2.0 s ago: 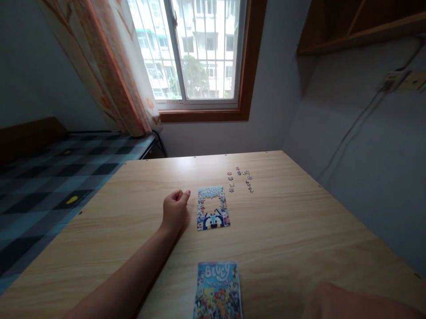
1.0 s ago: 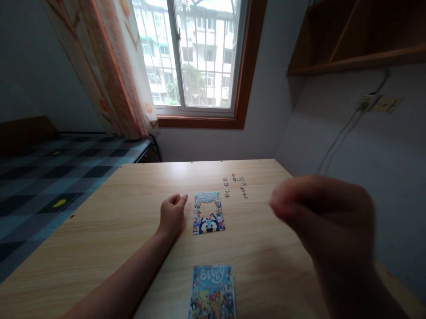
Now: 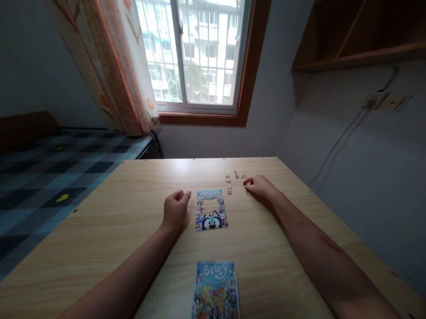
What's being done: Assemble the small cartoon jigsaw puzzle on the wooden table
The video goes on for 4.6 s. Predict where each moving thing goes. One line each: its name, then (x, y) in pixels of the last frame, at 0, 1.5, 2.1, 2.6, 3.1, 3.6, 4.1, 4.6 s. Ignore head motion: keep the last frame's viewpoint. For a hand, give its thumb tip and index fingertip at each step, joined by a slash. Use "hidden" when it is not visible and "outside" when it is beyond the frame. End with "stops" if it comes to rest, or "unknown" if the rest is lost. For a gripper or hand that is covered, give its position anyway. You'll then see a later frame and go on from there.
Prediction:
small dark multicolored jigsaw piece: (245, 186) (205, 204) (205, 204) (205, 208) (204, 211) (204, 211) hidden hidden
left hand: (190, 192)/(178, 204) (205, 201)/(205, 207) (203, 199)/(203, 207) (196, 195)/(198, 197) (197, 203)/(195, 190) (198, 202)/(196, 192) (208, 208)/(199, 192) (211, 207)/(202, 190)
right hand: (246, 187)/(243, 185) (206, 204)/(212, 203) (209, 211)/(207, 210) (208, 211)/(206, 213) (208, 215)/(205, 216) (211, 209)/(205, 212) (229, 191)/(221, 192) (230, 191)/(221, 191)

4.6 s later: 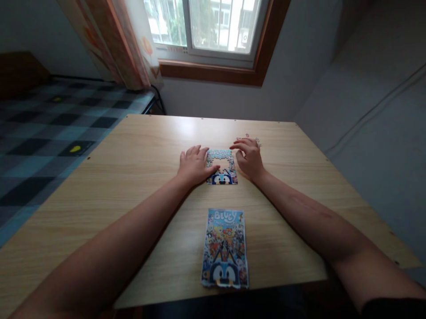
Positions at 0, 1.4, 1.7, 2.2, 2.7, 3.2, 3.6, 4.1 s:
left hand: (218, 165)/(209, 149) (199, 152)/(198, 148) stops
right hand: (239, 151)/(230, 150) (279, 130)/(279, 124) (269, 134)/(265, 133) (262, 140)/(259, 138) (264, 140)/(260, 137) (266, 138)/(263, 137) (275, 128)/(269, 140) (272, 135)/(268, 144)

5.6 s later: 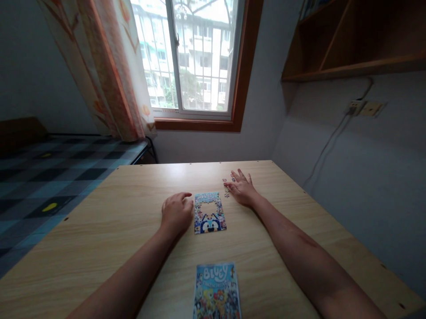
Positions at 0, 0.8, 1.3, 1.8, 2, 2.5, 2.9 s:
small blue patterned jigsaw piece: (226, 184) (234, 187) (237, 192) (212, 208) (210, 212) stops
left hand: (190, 200)/(192, 196) (190, 201)/(192, 197) (191, 201)/(193, 197) (201, 207)/(200, 197) (204, 211)/(201, 198) stops
right hand: (228, 184)/(224, 184) (234, 188)/(234, 188) (239, 194)/(239, 193) (212, 214)/(210, 211) (210, 214)/(209, 213) stops

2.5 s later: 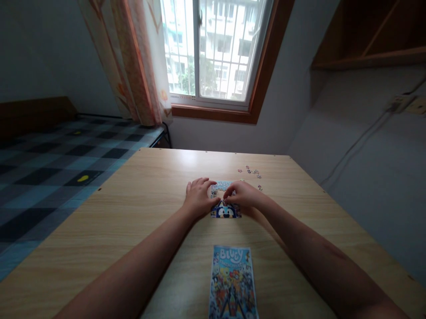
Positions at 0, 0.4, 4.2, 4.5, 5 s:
left hand: (218, 197)/(216, 185) (219, 198)/(216, 185) (215, 187)/(215, 183) stops

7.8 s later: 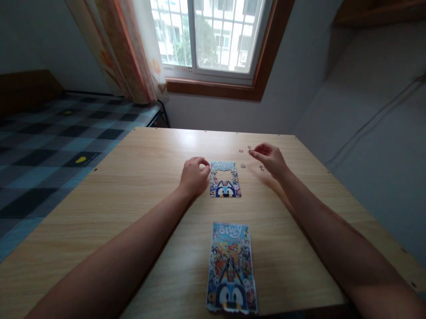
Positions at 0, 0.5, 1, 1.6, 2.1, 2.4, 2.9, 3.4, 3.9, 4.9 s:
small pale jigsaw piece: (250, 152) (226, 167) (226, 169) (225, 172) (221, 171) (218, 172) (218, 173) (218, 172) (219, 174) hidden
left hand: (208, 166)/(209, 168) (225, 173)/(225, 167) (221, 171)/(222, 168) (221, 170)/(222, 167) (209, 167)/(205, 160) (210, 169)/(206, 162) (210, 169)/(206, 162) (210, 169)/(206, 162) (208, 173)/(217, 168) (209, 175)/(219, 170)
right hand: (248, 154)/(252, 155) (226, 170)/(226, 168) (229, 171)/(228, 170) (226, 173)/(225, 175) (222, 172)/(220, 175) (219, 173)/(218, 175) (219, 173)/(217, 177) (219, 172)/(217, 174) (231, 157)/(227, 158) (229, 159)/(231, 163)

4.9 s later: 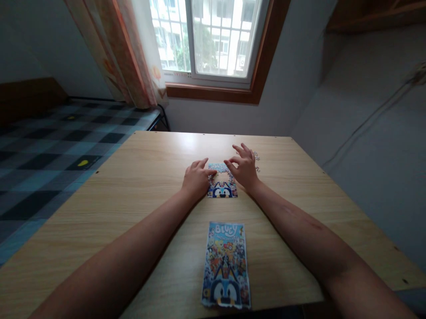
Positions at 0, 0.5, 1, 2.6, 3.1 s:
small dark-edged jigsaw piece: (245, 149) (245, 149) (245, 149) (245, 149) (239, 138)
left hand: (207, 176)/(216, 171) (207, 176)/(216, 171) (201, 168)/(206, 164) (198, 164)/(199, 161) (200, 165)/(202, 162)
right hand: (226, 160)/(228, 165) (231, 156)/(230, 163) (285, 132)/(274, 136) (241, 148)/(245, 145) (237, 142)/(240, 142)

